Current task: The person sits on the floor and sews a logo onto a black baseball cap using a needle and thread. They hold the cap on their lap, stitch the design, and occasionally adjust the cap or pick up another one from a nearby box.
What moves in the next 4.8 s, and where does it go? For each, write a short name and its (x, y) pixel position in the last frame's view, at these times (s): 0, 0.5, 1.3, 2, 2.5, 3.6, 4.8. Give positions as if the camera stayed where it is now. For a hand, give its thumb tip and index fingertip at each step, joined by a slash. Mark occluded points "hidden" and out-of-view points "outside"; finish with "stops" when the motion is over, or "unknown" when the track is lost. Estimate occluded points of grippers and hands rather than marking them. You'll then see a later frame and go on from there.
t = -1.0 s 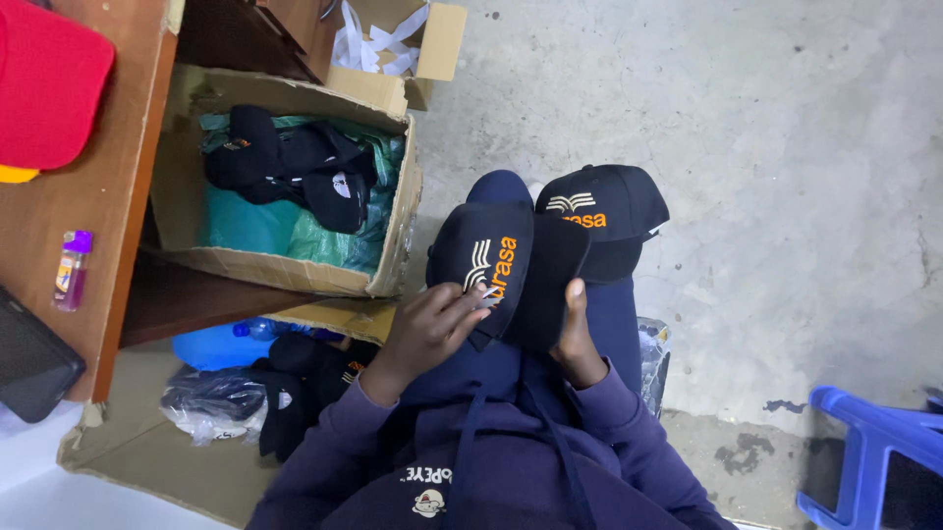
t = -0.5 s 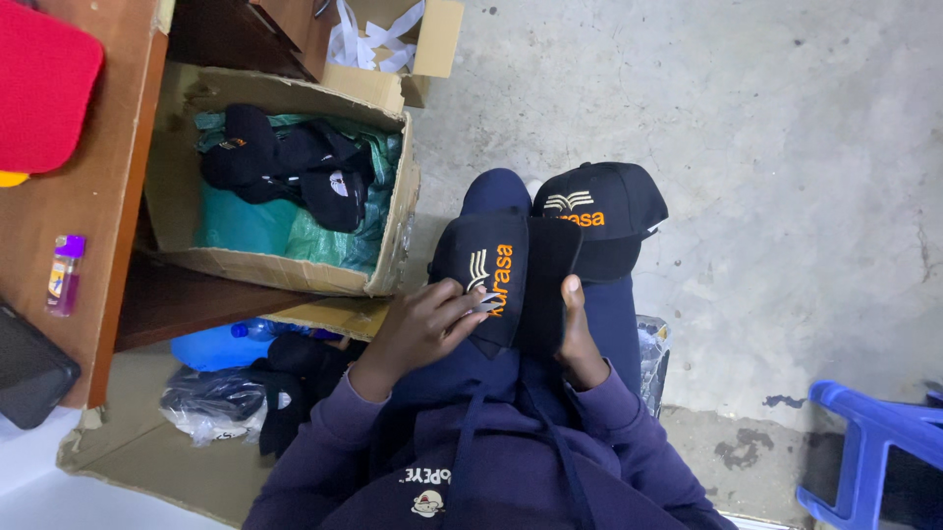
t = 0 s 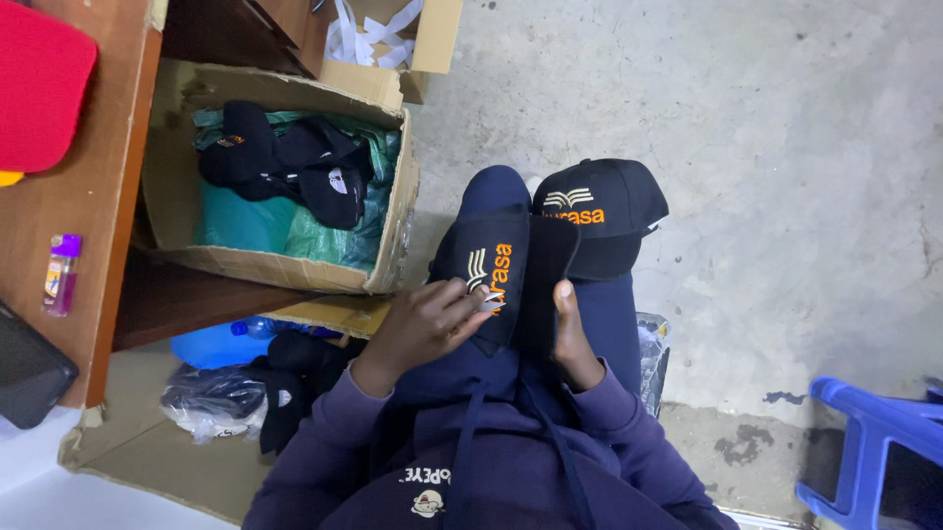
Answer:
black baseball cap with orange kurasa logo: (502, 275) (504, 276) (503, 275) (515, 248) (497, 248) (523, 247) (523, 249)
small metal thread snips: (489, 299) (489, 297) (489, 297) (479, 288) (472, 288) hidden hidden
left hand: (489, 323)/(484, 306) (484, 319)/(486, 309) (484, 317)/(486, 305) (485, 312)/(483, 281) (477, 306)/(477, 284) (485, 394)/(524, 391) (453, 282)/(458, 258)
right hand: (559, 279)/(513, 273) (563, 280)/(505, 275) (562, 282)/(503, 277) (561, 338)/(552, 273) (558, 326)/(541, 268) (602, 323)/(564, 279) (590, 315)/(559, 272)

